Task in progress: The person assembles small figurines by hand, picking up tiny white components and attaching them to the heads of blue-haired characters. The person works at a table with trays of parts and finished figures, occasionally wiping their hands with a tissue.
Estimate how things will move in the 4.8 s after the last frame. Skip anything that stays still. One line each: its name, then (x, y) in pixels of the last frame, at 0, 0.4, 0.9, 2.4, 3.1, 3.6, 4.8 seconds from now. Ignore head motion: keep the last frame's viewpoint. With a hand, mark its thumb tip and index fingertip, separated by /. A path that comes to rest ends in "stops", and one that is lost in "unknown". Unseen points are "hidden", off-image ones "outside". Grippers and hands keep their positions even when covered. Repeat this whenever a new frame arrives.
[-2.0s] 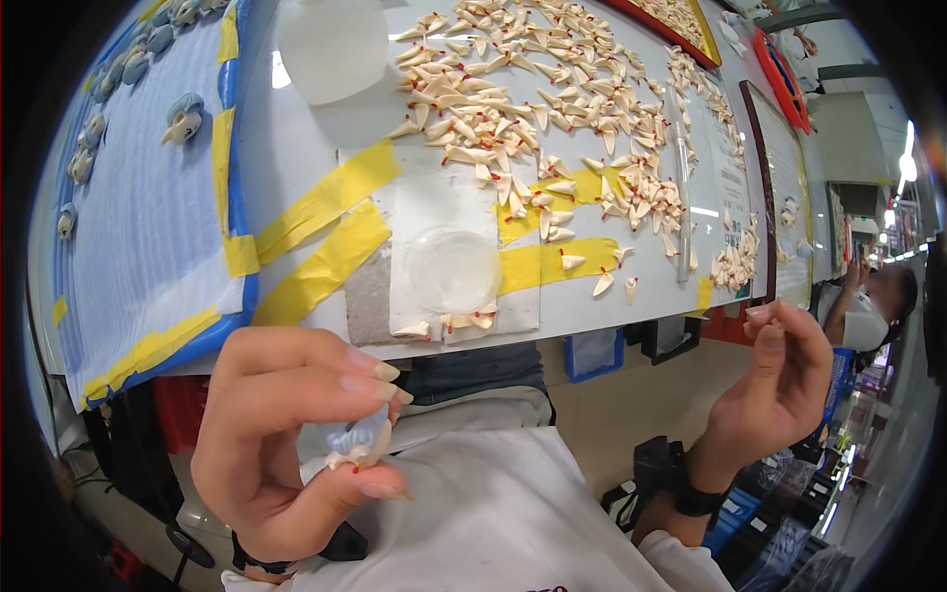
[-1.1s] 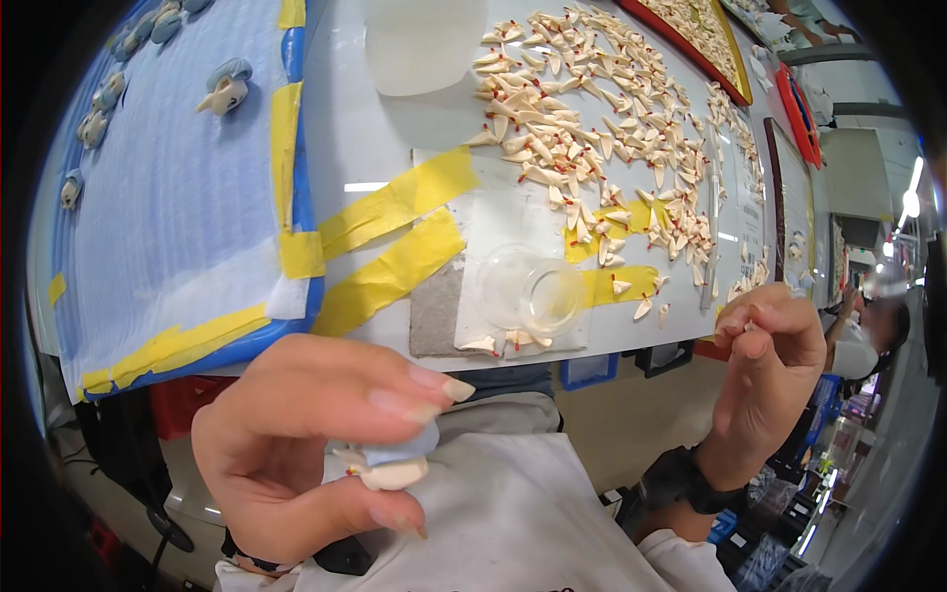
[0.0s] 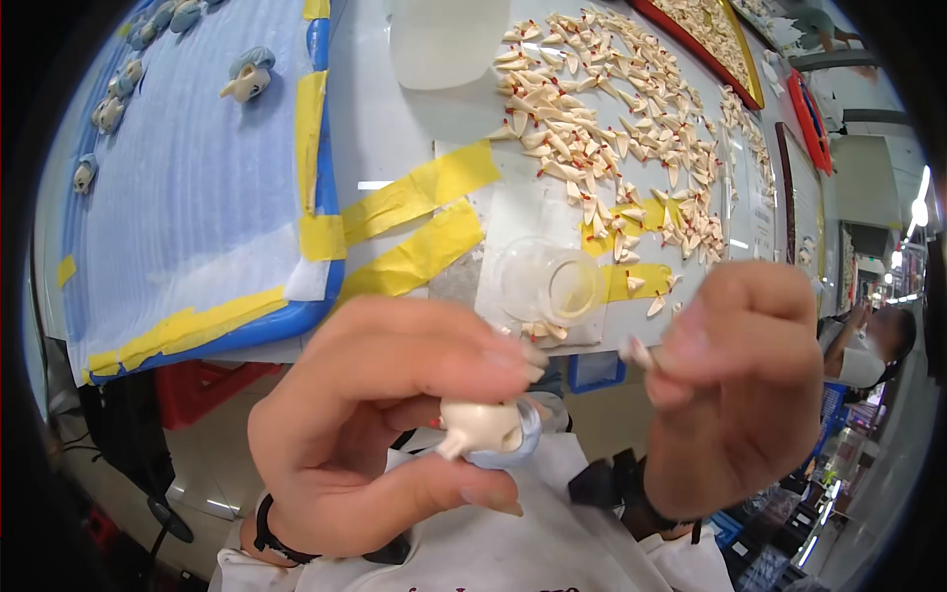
blue-haired figurine head: (488, 431) (512, 447) (563, 470) hidden hidden hidden hidden
blue-haired figurine head: (250, 75) (250, 75) (250, 75) (399, 453) (495, 439) (480, 440) (545, 453)
tiny white red-tipped ear piece: (639, 354) (543, 442) hidden hidden hidden hidden hidden
tiny white red-tipped ear piece: hidden hidden hidden hidden (728, 284) (585, 280) (566, 459)
left hand: (520, 523)/(469, 378) (536, 521)/(483, 394) (610, 468)/(650, 425) (435, 509)/(389, 490) (520, 514)/(474, 414) (485, 481)/(460, 415) (564, 536)/(527, 397)
right hand: (620, 356)/(654, 346) (546, 421)/(569, 448) (615, 534)/(642, 338) (732, 216)/(731, 198) (728, 300)/(752, 274) (626, 290)/(630, 281) (588, 436)/(594, 459)

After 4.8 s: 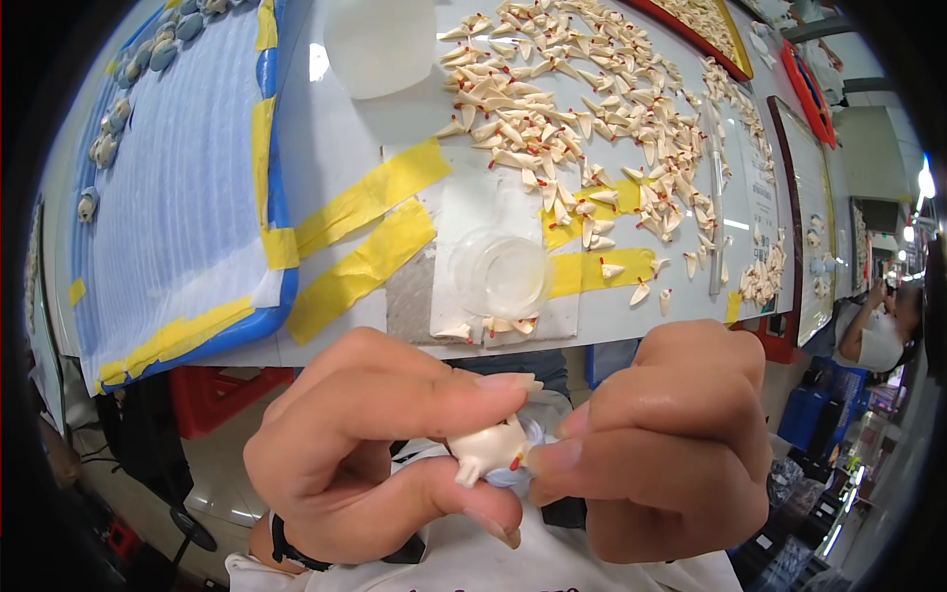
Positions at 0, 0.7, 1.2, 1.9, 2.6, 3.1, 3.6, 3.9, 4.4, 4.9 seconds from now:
blue-haired figurine head: (494, 451) (461, 393) (475, 403) (393, 397) (414, 402) (397, 429) (420, 441) (449, 429) (493, 447) (410, 412)
tiny white red-tipped ear piece: (522, 459) (744, 276) hidden hidden hidden hidden hidden hidden hidden hidden
tiny white red-tipped ear piece: hidden hidden hidden hidden (715, 286) (632, 275) (557, 286) (559, 456) (502, 475) (423, 437)
left hand: (520, 540)/(476, 392) (446, 453)/(390, 362) (476, 471)/(375, 354) (429, 453)/(368, 359) (450, 500)/(403, 404) (442, 506)/(415, 430) (457, 495)/(434, 407) (481, 497)/(450, 399) (500, 504)/(460, 413) (469, 509)/(403, 326)
right hand: (553, 434)/(546, 459) (749, 287)/(756, 271) (732, 275)/(738, 265) (789, 292)/(796, 260) (716, 290)/(730, 273) (632, 276)/(660, 242) (613, 269)/(613, 238) (598, 400)/(601, 418) (562, 418)/(532, 451) (590, 425)/(607, 402)

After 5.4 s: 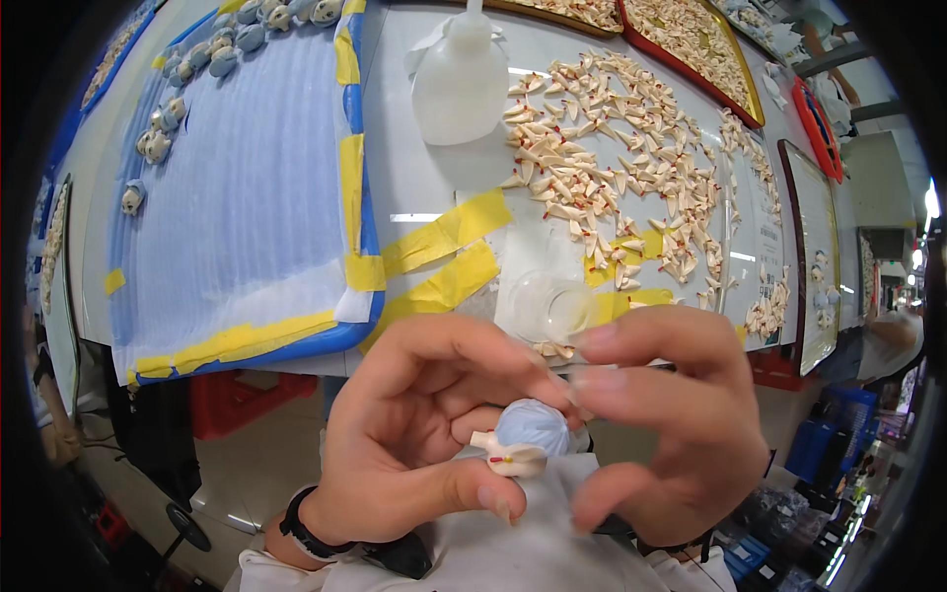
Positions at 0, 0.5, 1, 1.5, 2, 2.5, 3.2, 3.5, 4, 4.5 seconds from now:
blue-haired figurine head: (527, 437) (546, 443) (827, 320) hidden hidden hidden hidden hidden hidden hidden
tiny white red-tipped ear piece: (516, 454) (539, 436) hidden hidden hidden hidden hidden hidden hidden hidden
white tissue: (425, 49) (425, 49) (425, 49) (425, 49) (425, 49) (425, 49) (425, 49) (463, 31) (536, 562) (571, 511)
left hand: (514, 524)/(502, 341) (523, 511)/(510, 341) (400, 500)/(405, 443) (175, 415)/(178, 360) (138, 381)/(150, 336) (190, 412)/(212, 378) (216, 44)/(247, 49) (438, 39)/(415, 23) (492, 585)/(466, 543) (585, 523)/(583, 506)
right hand: (553, 508)/(586, 388) (527, 510)/(561, 393) (822, 326)/(826, 309) (819, 297)/(815, 292) (834, 299)/(813, 364) (842, 355)/(792, 419) (814, 373)/(731, 384) (815, 400)/(751, 400) (750, 519)/(712, 424) (614, 487)/(633, 478)

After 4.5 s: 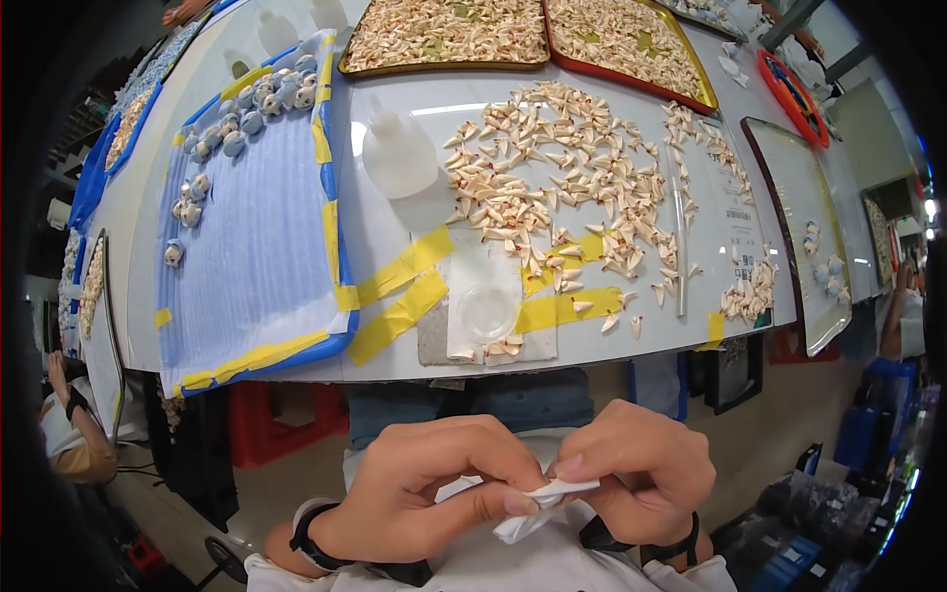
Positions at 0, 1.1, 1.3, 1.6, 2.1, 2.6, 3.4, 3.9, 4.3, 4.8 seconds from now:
white tissue: (536, 499) (551, 481) (550, 471) (561, 456) (557, 478) (333, 418) (486, 106) stops
left hand: (528, 500)/(525, 483) (528, 467)/(545, 457) (525, 464)/(536, 453) (536, 457)/(542, 449) (500, 474)/(509, 471) (264, 426)/(264, 406) (599, 493)/(564, 445) (603, 464)/(658, 441) (590, 448)/(634, 424) (588, 430)/(605, 404)
right hand: (565, 471)/(566, 456) (563, 464)/(573, 443) (587, 450)/(583, 430) (555, 460)/(569, 434) (602, 443)/(613, 421) (620, 414)/(636, 411) (682, 417)/(623, 495) (674, 450)/(561, 481) (646, 428)/(569, 469) (616, 406)/(559, 458)

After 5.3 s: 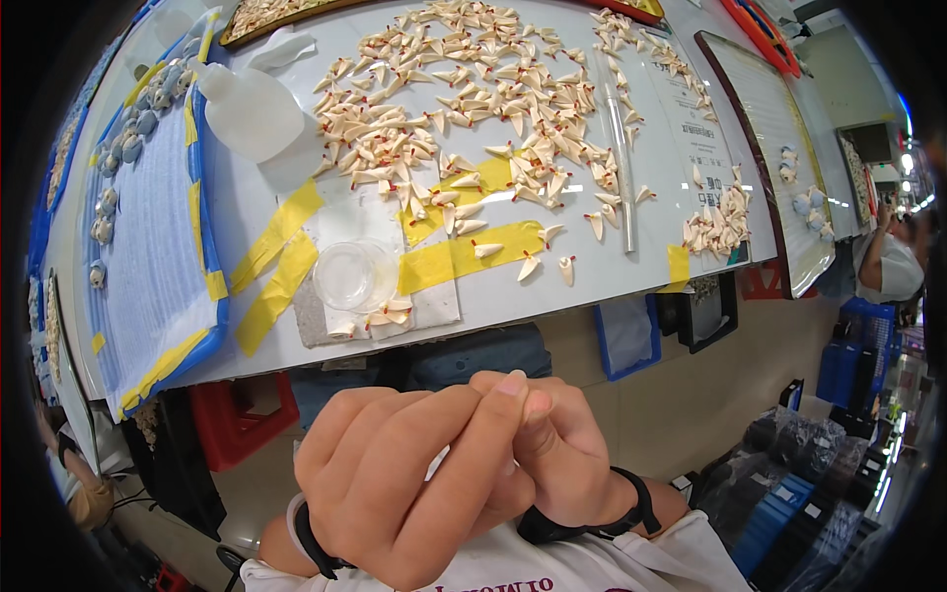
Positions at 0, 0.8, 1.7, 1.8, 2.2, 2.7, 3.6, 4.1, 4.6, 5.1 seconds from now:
left hand: (477, 421)/(505, 394) (522, 437)/(502, 407) (514, 427)/(529, 410) (504, 421)/(524, 410) (570, 482)/(580, 426) (561, 455)/(579, 430) (535, 464)/(548, 432) (527, 458)/(556, 419) (510, 459)/(552, 421) (530, 457)/(559, 426)
right hand: (533, 406)/(474, 461) (528, 409)/(461, 458) (548, 417)/(482, 451) (545, 419)/(482, 452) (562, 450)/(496, 464) (534, 445)/(523, 441) (535, 442)/(521, 444) (555, 426)/(524, 436) (532, 438)/(526, 432) (549, 456)/(544, 437)

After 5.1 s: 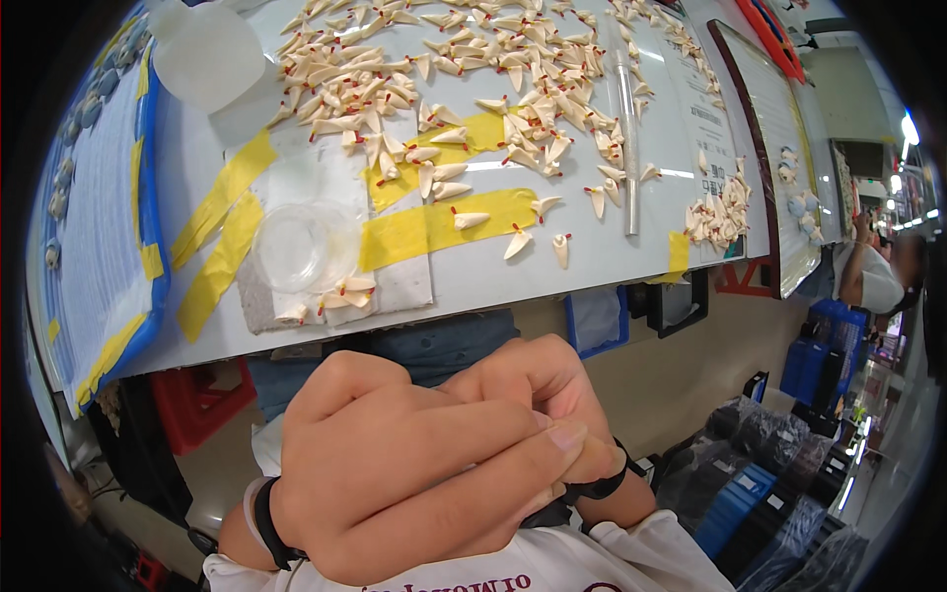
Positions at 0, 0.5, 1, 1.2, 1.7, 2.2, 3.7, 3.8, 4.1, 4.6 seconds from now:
blue-haired figurine head: hidden hidden hidden hidden hidden (60, 187) (199, 478) (200, 476) (203, 454) (290, 457)
tiny white red-tipped ear piece: hidden hidden hidden hidden hidden hidden (370, 256) (367, 254) (354, 281) (325, 514)
left hand: (513, 468)/(553, 441) (498, 476)/(558, 452) (458, 471)/(473, 443) (235, 566)/(219, 502) unknown
right hand: (540, 474)/(528, 444) (524, 478)/(521, 448) (627, 430)/(626, 416) (759, 265)/(752, 270) (693, 193)/(701, 185) (733, 228)/(730, 210) (392, 247)/(379, 195) (391, 247)/(378, 196) (348, 311)/(380, 243) (353, 536)/(354, 519)

